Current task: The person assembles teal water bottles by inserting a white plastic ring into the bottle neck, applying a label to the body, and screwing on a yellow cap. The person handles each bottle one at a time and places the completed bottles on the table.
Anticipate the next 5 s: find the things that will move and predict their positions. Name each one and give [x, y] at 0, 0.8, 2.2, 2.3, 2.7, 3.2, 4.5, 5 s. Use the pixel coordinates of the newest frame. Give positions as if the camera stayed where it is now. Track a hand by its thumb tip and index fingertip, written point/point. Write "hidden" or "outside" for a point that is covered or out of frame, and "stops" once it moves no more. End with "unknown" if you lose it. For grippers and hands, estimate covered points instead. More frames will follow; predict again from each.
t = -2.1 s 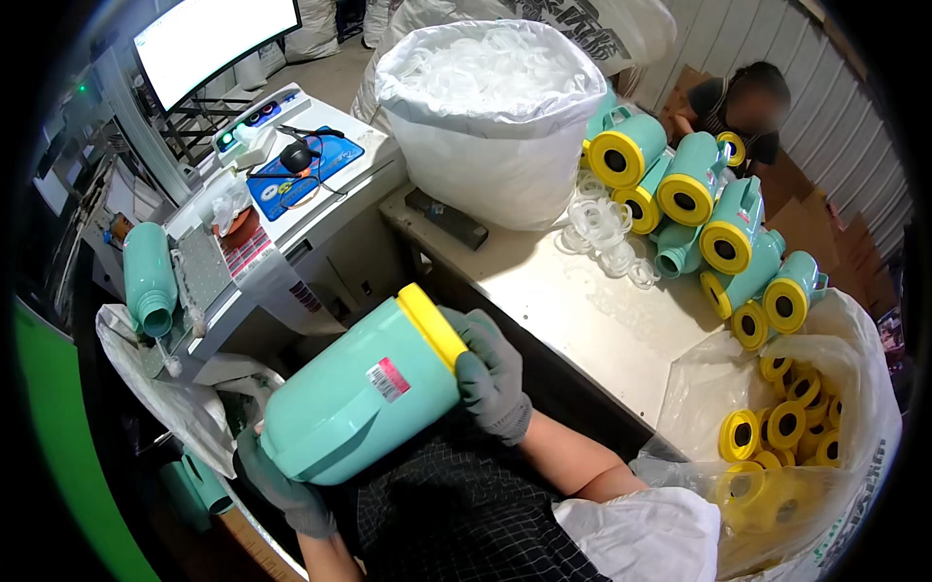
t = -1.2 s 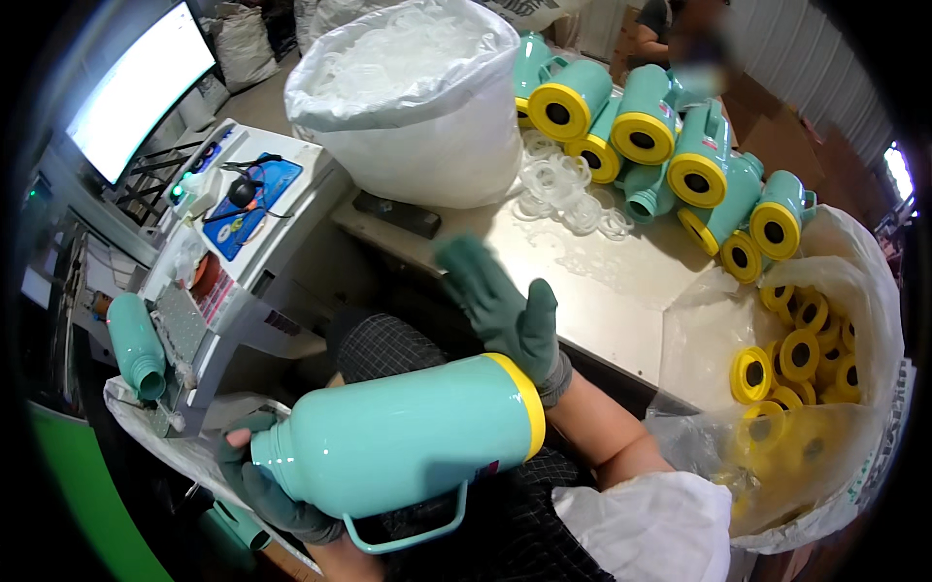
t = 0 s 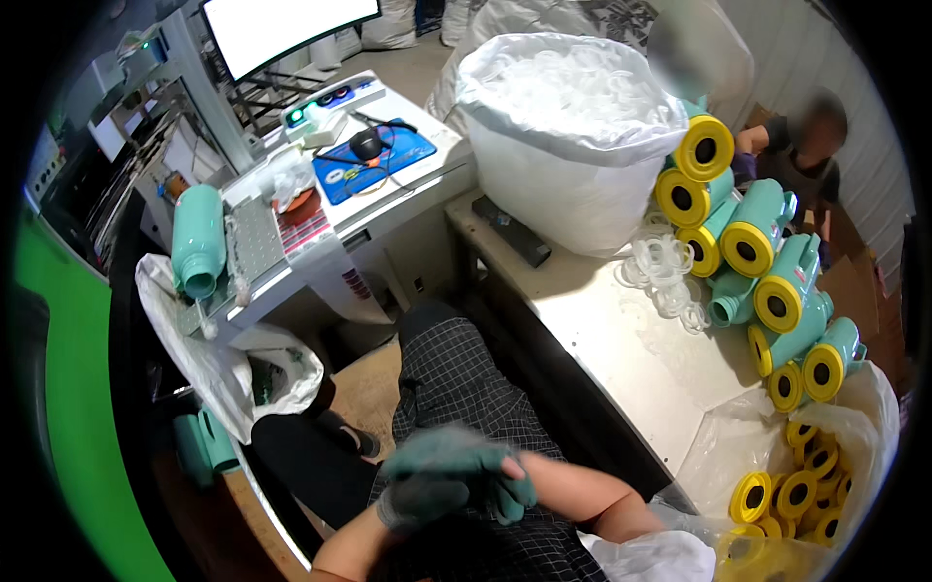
left hand: [453, 488]/[493, 472] [368, 489]/[369, 505] [348, 400]/[350, 391] [333, 414]/[322, 409] [416, 430]/[396, 419] [407, 440]/[398, 433] [464, 459]/[456, 440] [234, 494]/[247, 506]
right hand: [414, 451]/[398, 447] [391, 521]/[387, 527] [353, 445]/[354, 449] [364, 378]/[361, 388] [382, 337]/[377, 338] [365, 350]/[365, 350] [354, 345]/[330, 340] [373, 411]/[368, 417]

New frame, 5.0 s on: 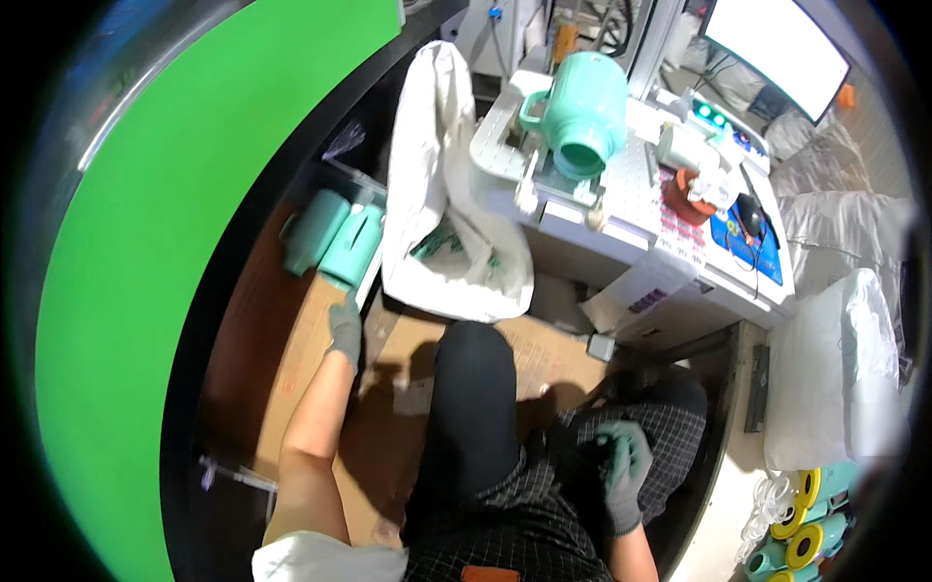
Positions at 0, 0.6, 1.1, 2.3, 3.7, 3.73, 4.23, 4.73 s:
teal bottle with handle: [352, 246] [357, 272] [599, 453] [572, 478] [591, 500] [589, 497] [588, 494] [577, 476]
white plastic ring: hidden hidden hidden hidden [776, 507] [772, 509] [639, 450] hidden
left hand: [353, 290]/[346, 305] [351, 290]/[345, 285] [514, 408]/[504, 372] [595, 516]/[624, 450] [579, 528]/[634, 494] [577, 525]/[635, 490] [594, 511]/[628, 482] [576, 508]/[590, 490]
right hand: [616, 438]/[604, 434] [549, 442]/[542, 435] [632, 492]/[690, 453] [746, 547]/[732, 547] [775, 501]/[774, 508] [772, 500]/[770, 506] [611, 490]/[626, 480] [560, 530]/[590, 500]

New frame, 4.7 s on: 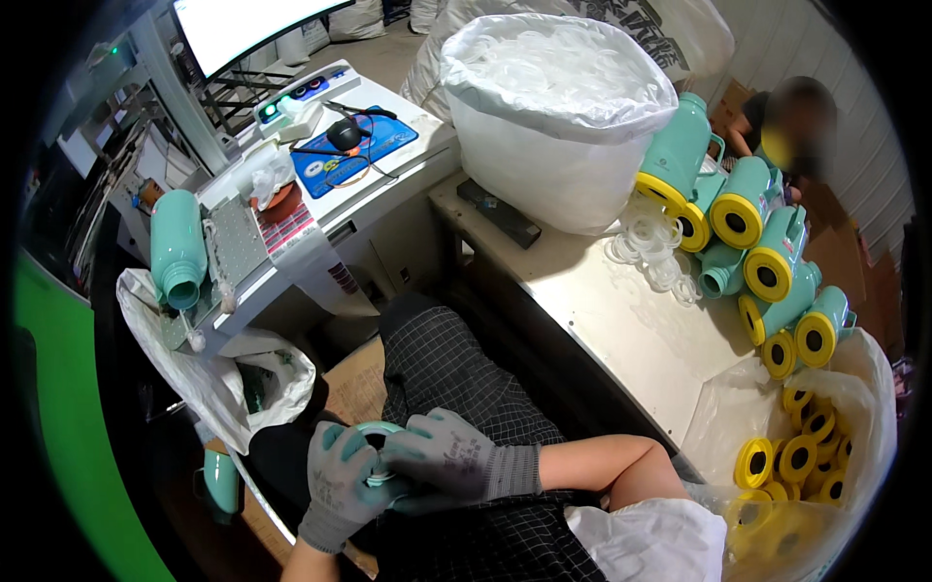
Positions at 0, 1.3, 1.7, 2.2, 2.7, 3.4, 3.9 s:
teal bottle with handle: [367, 463] [396, 445] [397, 433] [397, 433] [397, 433] [373, 439] [369, 449]
red barcode label: hidden hidden hidden [332, 284] [352, 351] [326, 457] [352, 456]
left hand: [399, 478]/[378, 464] [394, 365]/[380, 326] [322, 295]/[320, 286] [331, 290]/[312, 274] [355, 363]/[346, 357] [323, 465]/[326, 462] [342, 480]/[335, 490]
right hand: [401, 505]/[393, 466] [430, 445]/[429, 417] [422, 318]/[417, 294] [349, 295]/[341, 284] [414, 291]/[406, 286] [468, 466]/[461, 402] [467, 486]/[461, 403]

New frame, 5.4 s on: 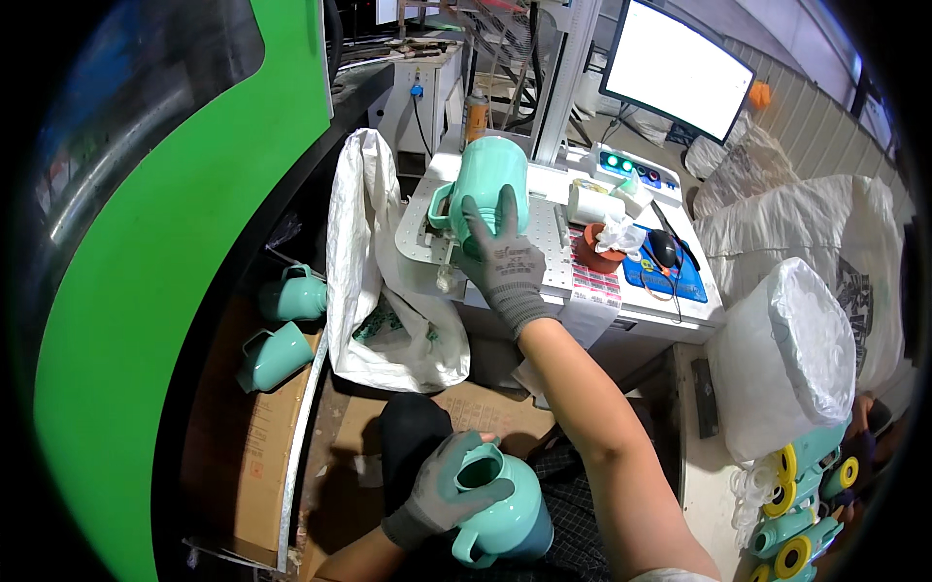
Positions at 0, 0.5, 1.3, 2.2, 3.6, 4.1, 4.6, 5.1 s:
teal bottle with handle: [499, 505] [516, 509] [524, 505] [529, 471] [613, 506] [709, 511] [820, 488] [841, 466]
red barcode label: hidden hidden [506, 552] [538, 515] [628, 525] hidden hidden hidden
yellow round cap: outside outside outside outside [670, 496] [718, 508] [803, 500] [831, 486]
left hand: [506, 490]/[489, 437] [504, 490]/[496, 441] [529, 447]/[534, 412] [474, 408]/[484, 396] [506, 466]/[513, 446] outside/[679, 549] [602, 523]/[649, 488] [760, 362]/[787, 334]
right hand: [465, 253]/[471, 197] [479, 249]/[481, 193] outside outside [670, 510]/[656, 486] [728, 529]/[715, 503] [806, 495]/[796, 486] [773, 414]/[806, 382]

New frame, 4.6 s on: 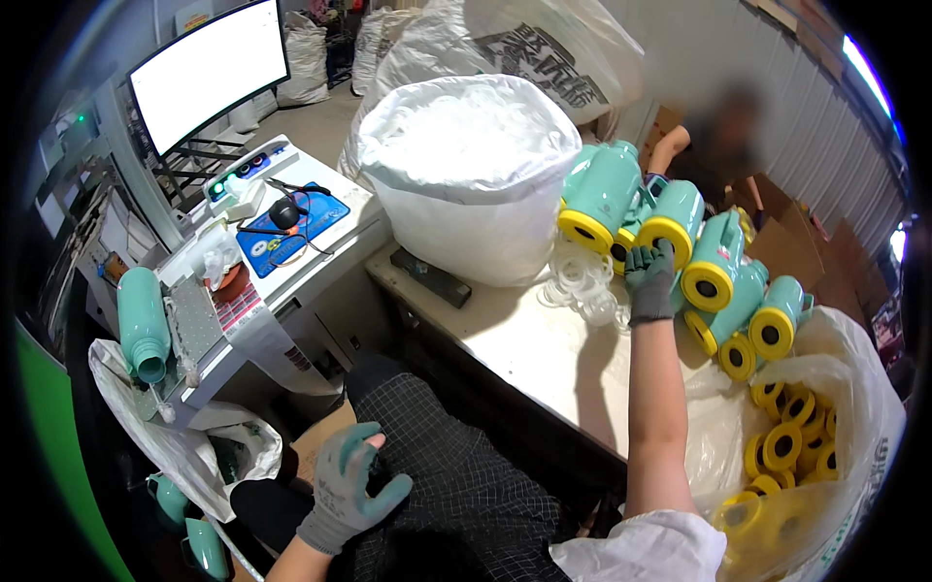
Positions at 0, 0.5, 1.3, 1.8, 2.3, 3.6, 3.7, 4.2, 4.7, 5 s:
teal bottle with handle: [673, 218] [643, 197] stops
yellow round cap: [664, 243] [643, 228] stops
left hand: [398, 478]/[378, 432] [417, 215]/[415, 167] [437, 277]/[440, 263] [439, 289]/[451, 266] [443, 290]/[453, 274] [440, 270]/[447, 248] [441, 271]/[448, 249] [438, 280]/[448, 258] [439, 261]/[437, 235] [436, 262]/[431, 238]
right hand: [664, 235]/[647, 237] [479, 239]/[480, 180] [552, 245]/[563, 239] [493, 145]/[508, 110] [482, 155]/[487, 95] [459, 145]/[462, 93] [461, 147]/[465, 95] [469, 148]/[471, 109] [475, 158]/[457, 118] [474, 168]/[446, 125]

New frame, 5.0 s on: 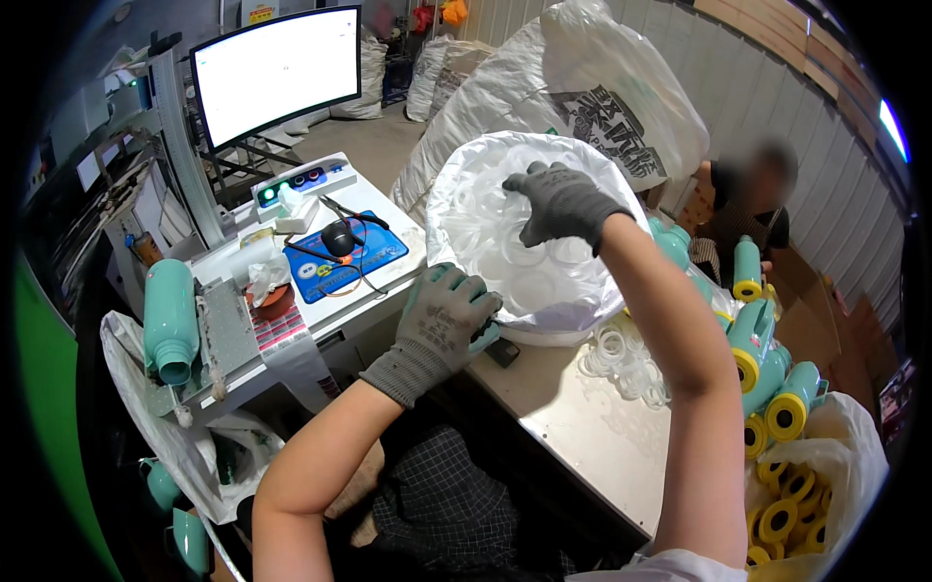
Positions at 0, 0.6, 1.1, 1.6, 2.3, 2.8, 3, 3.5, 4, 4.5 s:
teal bottle with handle: [189, 540] [189, 540] [189, 540] [189, 540] [189, 540] [189, 540] [189, 540] [192, 538] [201, 548] [304, 541]
white sack of plastic rings: [532, 240] [531, 239] [539, 241] [542, 241] [514, 257] stops
white plastic ring: hidden hidden hidden [507, 290] [498, 320] [570, 359] hidden hidden hidden hidden
left hand: [489, 328]/[488, 304] [484, 328]/[485, 300] [493, 320]/[476, 302] [480, 341]/[462, 328] [402, 446]/[390, 440] [318, 509]/[306, 501] [268, 517]/[251, 511] [206, 559]/[199, 572] [208, 563]/[202, 569] [300, 578]/[280, 555]
right hand: [534, 236]/[511, 185] [521, 224]/[508, 188] [516, 177]/[523, 162] [548, 179]/[548, 165] [503, 350]/[513, 334] [567, 386]/[581, 363] [520, 444]/[526, 416] [436, 463]/[433, 434] [427, 474]/[422, 446] [354, 547]/[343, 517]

